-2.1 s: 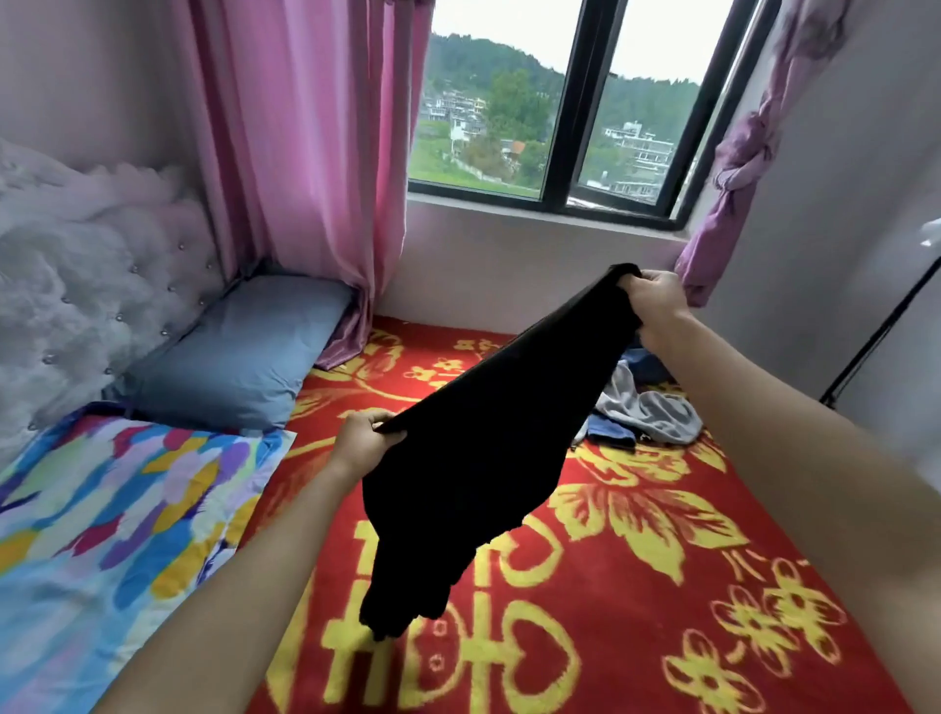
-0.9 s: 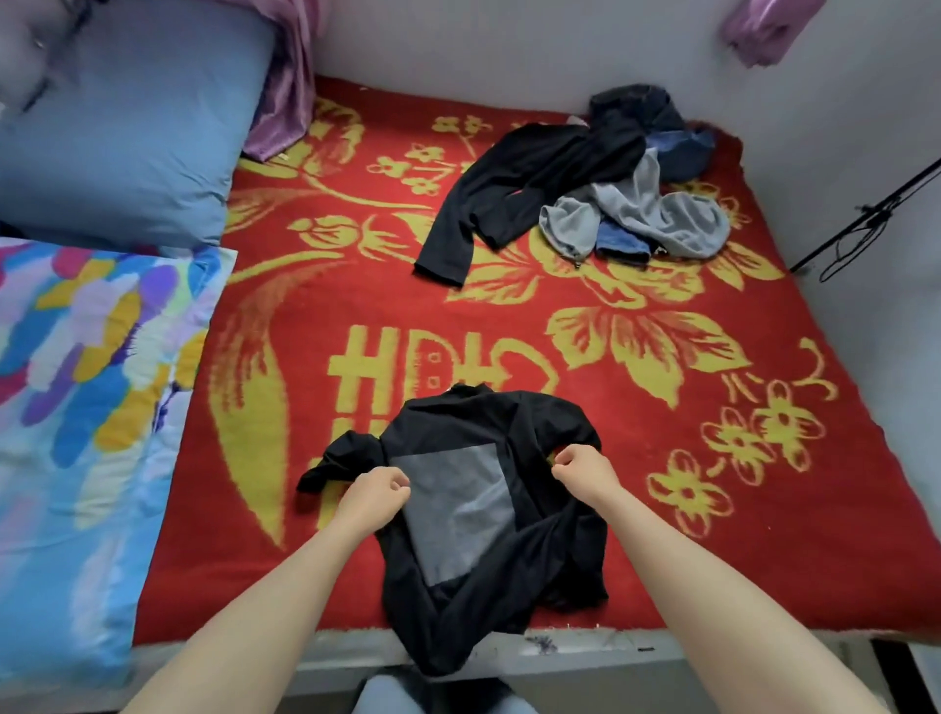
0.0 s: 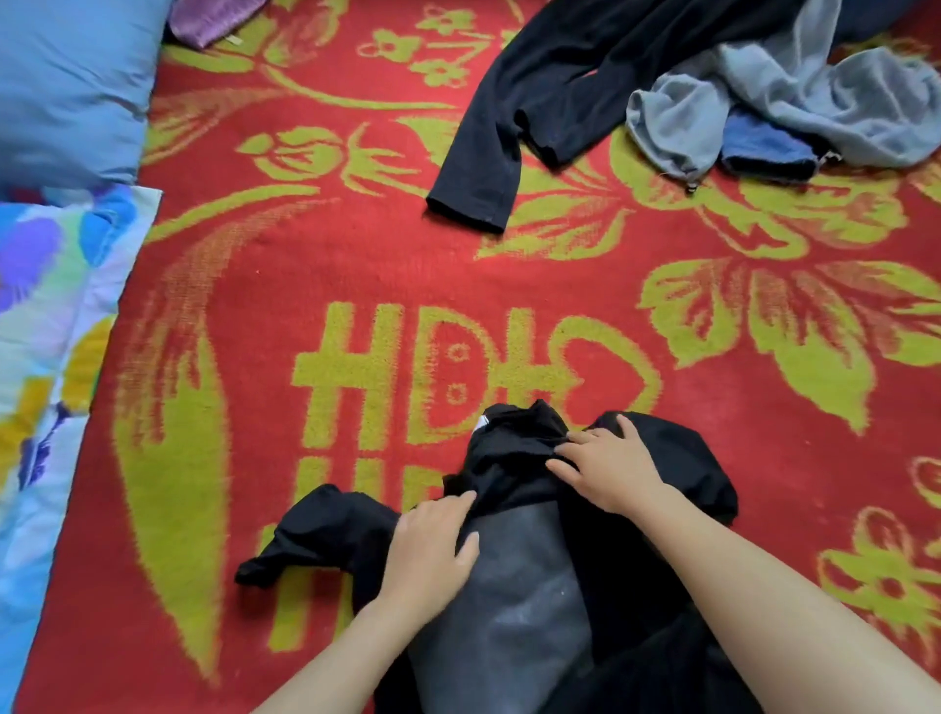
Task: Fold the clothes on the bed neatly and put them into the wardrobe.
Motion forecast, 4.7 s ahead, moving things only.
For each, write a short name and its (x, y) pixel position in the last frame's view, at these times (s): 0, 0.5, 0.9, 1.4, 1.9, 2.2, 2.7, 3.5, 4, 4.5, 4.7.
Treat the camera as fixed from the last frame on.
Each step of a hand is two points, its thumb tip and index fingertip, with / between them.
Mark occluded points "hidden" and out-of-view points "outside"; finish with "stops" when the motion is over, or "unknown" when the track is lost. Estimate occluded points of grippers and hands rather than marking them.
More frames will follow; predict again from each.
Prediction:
black T-shirt with gray square print: (522, 581) (521, 613) (529, 655) outside hidden hidden hidden outside hidden outside (417, 691)
left hand: (472, 519)/(474, 488) (454, 537)/(476, 474) (414, 548)/(387, 536) unknown
right hand: (545, 449)/(561, 449) (593, 484)/(573, 446) (688, 499)/(714, 506) unknown

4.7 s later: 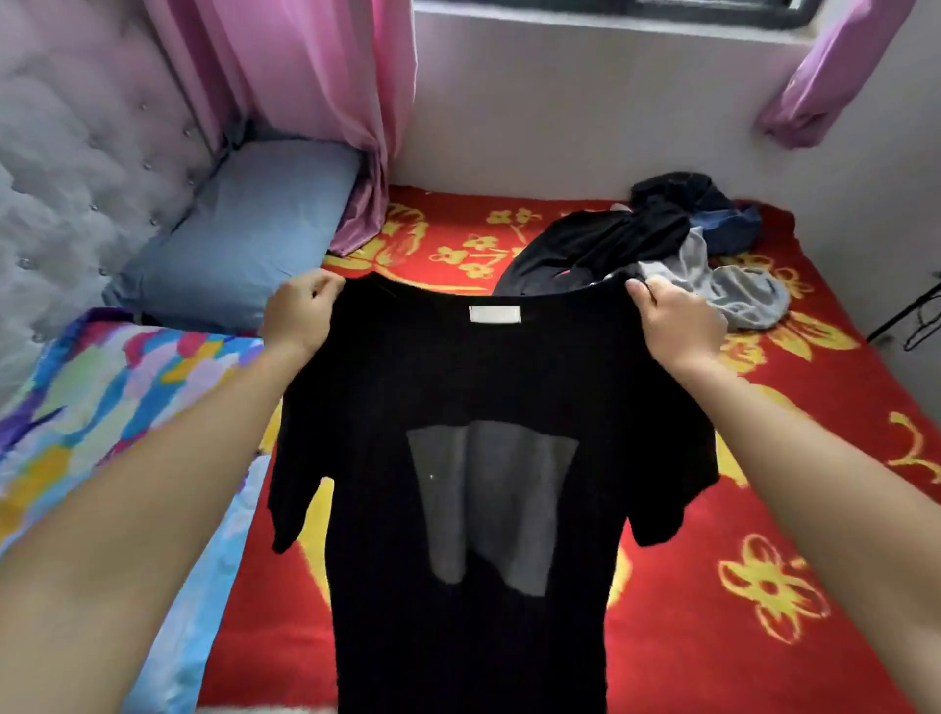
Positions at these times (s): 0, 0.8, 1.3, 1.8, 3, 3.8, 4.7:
black T-shirt with gray square print: (485, 515) (465, 491) (467, 491) (468, 496) (451, 512) (455, 594) (457, 588)
left hand: (337, 277)/(338, 281) (414, 645)/(391, 582) (362, 662)/(372, 638) (322, 673)/(327, 653) (321, 664)/(330, 649) outside (399, 496)/(392, 467)
right hand: (633, 272)/(648, 299) (538, 622)/(556, 593) (592, 644)/(585, 616) (620, 664)/(606, 656) outside/(600, 700) outside (558, 496)/(567, 491)

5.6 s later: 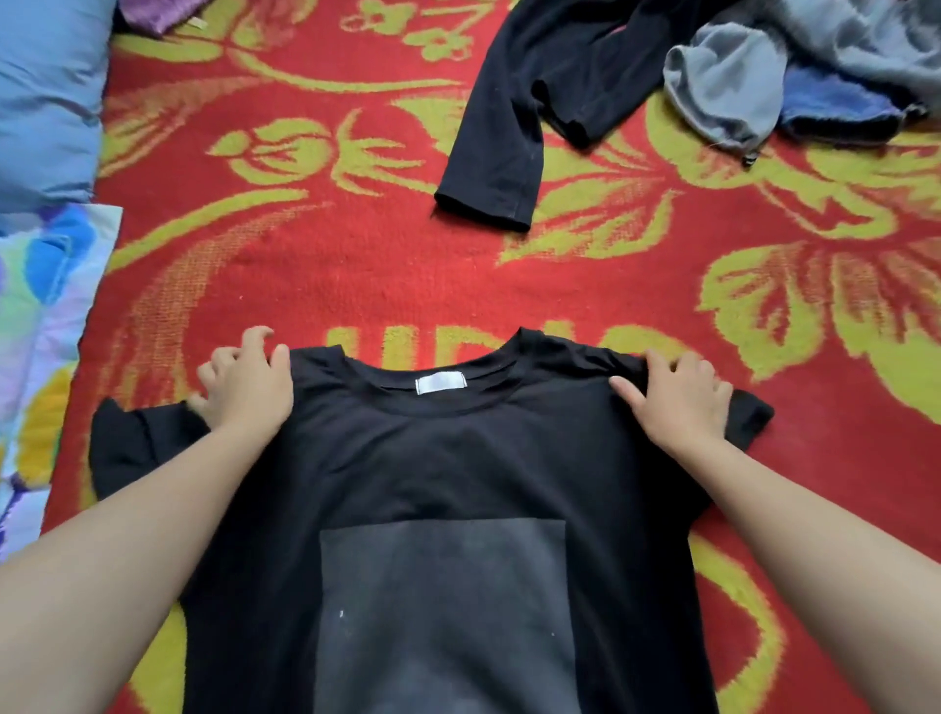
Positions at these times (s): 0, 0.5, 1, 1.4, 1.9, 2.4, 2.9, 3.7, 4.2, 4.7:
black T-shirt with gray square print: (444, 589) (454, 604) (472, 597) (468, 592) (535, 633) (472, 613) (466, 620) (461, 623) (487, 614) (493, 597)
left hand: (279, 341)/(267, 333) (484, 540)/(469, 447) (604, 523)/(595, 445) (606, 539)/(600, 465) (637, 450)/(641, 459) (549, 496)/(547, 462) (507, 521)/(494, 466) (445, 592)/(463, 573) (614, 418)/(592, 424) (586, 390)/(578, 323)
right hand: (621, 375)/(652, 363) (687, 438)/(700, 442) (831, 449)/(889, 437) (803, 502)/(814, 511) (803, 486)/(796, 485) (648, 663)/(637, 588) (637, 616)/(613, 583) (609, 700)/(611, 630) (662, 587)/(658, 571) (650, 569)/(665, 557)

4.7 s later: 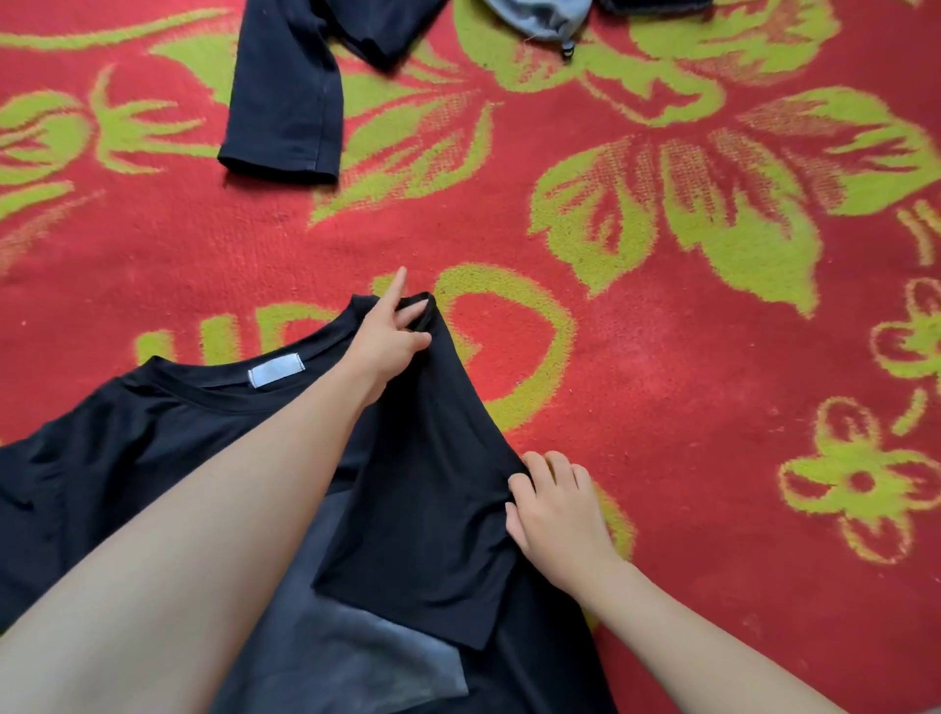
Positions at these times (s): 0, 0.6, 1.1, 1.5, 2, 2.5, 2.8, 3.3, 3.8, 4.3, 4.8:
black T-shirt with gray square print: (346, 567) (325, 583) (326, 629) (322, 627) (271, 625) (338, 614) (322, 618) (295, 640) (301, 626) (314, 552) (301, 544)
left hand: (423, 341)/(407, 271) (392, 477)/(347, 439) (310, 562)/(298, 575) (10, 619)/outside outside (201, 670)/(141, 600) (170, 645)/(144, 623) (141, 684)/(160, 648) (140, 606)/(131, 544) (120, 419)/(109, 398) (121, 387)/(104, 359)
right hand: (511, 498)/(522, 484) (480, 597)/(455, 567) (450, 675)/(463, 615) (300, 630)/(285, 568) (204, 576)/(200, 498) (238, 462)/(266, 445) (278, 561)/(219, 511) (270, 580)/(260, 589) (294, 472)/(285, 436) (414, 331)/(429, 288) (405, 312)/(415, 292)

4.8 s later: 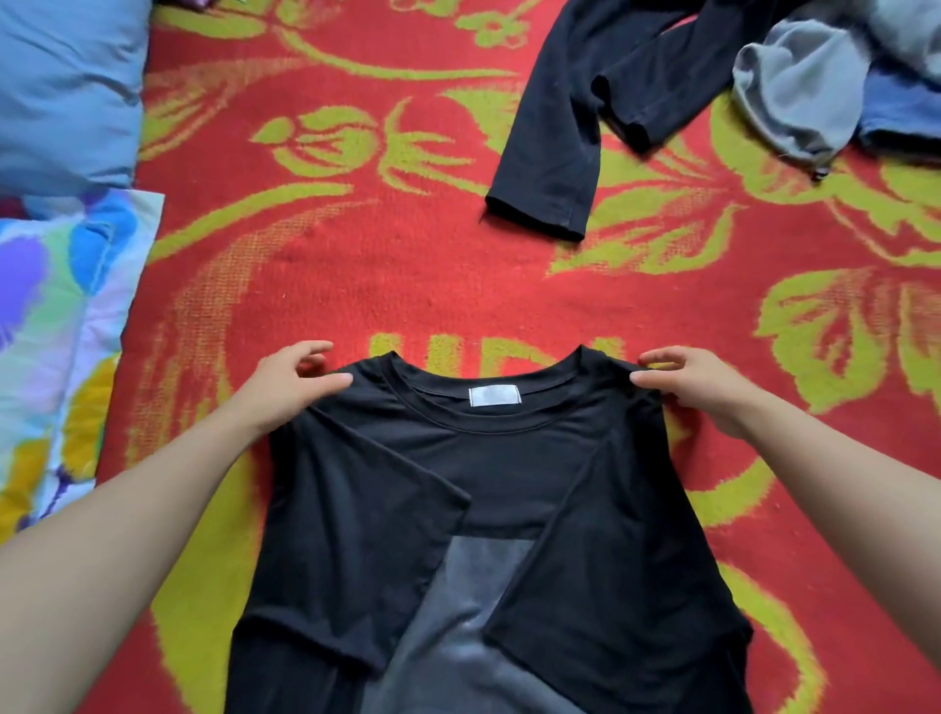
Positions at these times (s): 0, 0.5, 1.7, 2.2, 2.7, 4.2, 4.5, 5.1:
black T-shirt with gray square print: (485, 581) (489, 655) outside outside outside outside outside outside
left hand: (351, 377)/(335, 345) (289, 412)/(302, 418) (279, 553)/(275, 566) (298, 540)/(270, 485) (238, 520)/(233, 513) (222, 642)/(253, 620) (200, 545)/(216, 538) outside
right hand: (627, 380)/(630, 361) (716, 418)/(723, 415) (687, 550)/(704, 536) (675, 525)/(698, 485) (688, 518)/(724, 527) (745, 641)/(741, 637) (789, 553)/(797, 572) outside

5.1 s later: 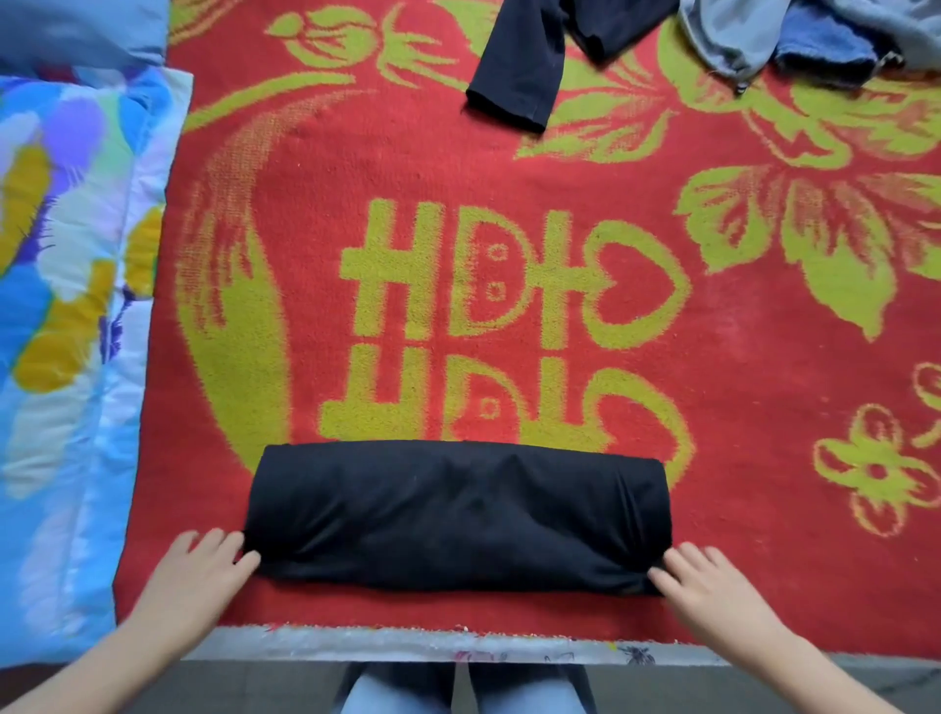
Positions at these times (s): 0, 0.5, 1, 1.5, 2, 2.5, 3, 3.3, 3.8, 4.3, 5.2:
black T-shirt with gray square print: (459, 518) (461, 517) (457, 516) (358, 523) (343, 508) (361, 501) outside outside outside outside outside
left hand: (201, 578)/(235, 559) (334, 479)/(320, 448) (386, 570)/(384, 513) (291, 550)/(287, 521) (302, 624)/(334, 506) (277, 532)/(328, 502) outside unknown
right hand: (686, 603)/(675, 585) (592, 499)/(600, 474) (622, 527)/(643, 514) (302, 532)/(316, 493) (418, 620)/(375, 537) (426, 520)/(407, 513) outside unknown

